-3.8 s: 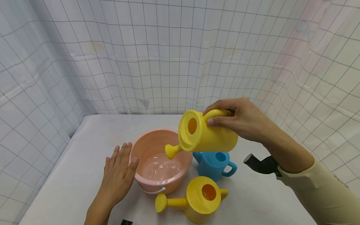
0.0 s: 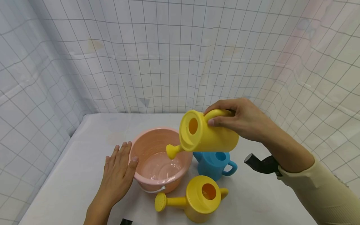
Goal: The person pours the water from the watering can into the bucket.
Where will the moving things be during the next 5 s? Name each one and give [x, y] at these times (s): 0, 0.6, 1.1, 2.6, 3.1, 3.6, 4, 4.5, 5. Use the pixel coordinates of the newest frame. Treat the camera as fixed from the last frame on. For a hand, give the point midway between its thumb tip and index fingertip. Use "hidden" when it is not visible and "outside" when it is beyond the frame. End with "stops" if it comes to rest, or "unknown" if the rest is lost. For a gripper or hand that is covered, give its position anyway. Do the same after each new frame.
yellow plastic watering can: [208, 132] [208, 132] [209, 132] [213, 135] [214, 134] [215, 133] [214, 132] [215, 132] [216, 129]
right hand: [200, 119] [200, 119] [202, 119] [212, 121] [215, 121] [218, 120] [219, 119] [222, 119] [225, 117]

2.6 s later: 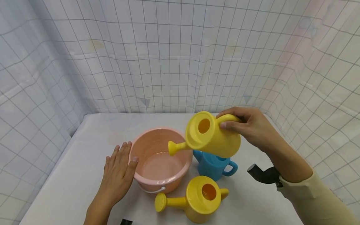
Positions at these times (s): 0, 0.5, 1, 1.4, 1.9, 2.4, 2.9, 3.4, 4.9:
yellow plastic watering can: [213, 135] [214, 134] [215, 134] [215, 132] [216, 132] [217, 129] [220, 123] [221, 119] [221, 120]
right hand: [213, 121] [216, 121] [218, 120] [219, 119] [222, 119] [226, 117] [231, 112] stops

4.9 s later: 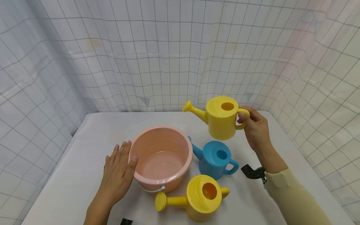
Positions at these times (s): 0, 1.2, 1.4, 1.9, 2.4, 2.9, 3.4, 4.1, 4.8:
yellow plastic watering can: [222, 118] [221, 121] [220, 122] [220, 123] [219, 126] [217, 128] [216, 129] stops
right hand: [233, 111] [230, 115] [229, 116] [228, 118] [226, 120] [224, 124] [223, 126] [222, 128] [222, 130]

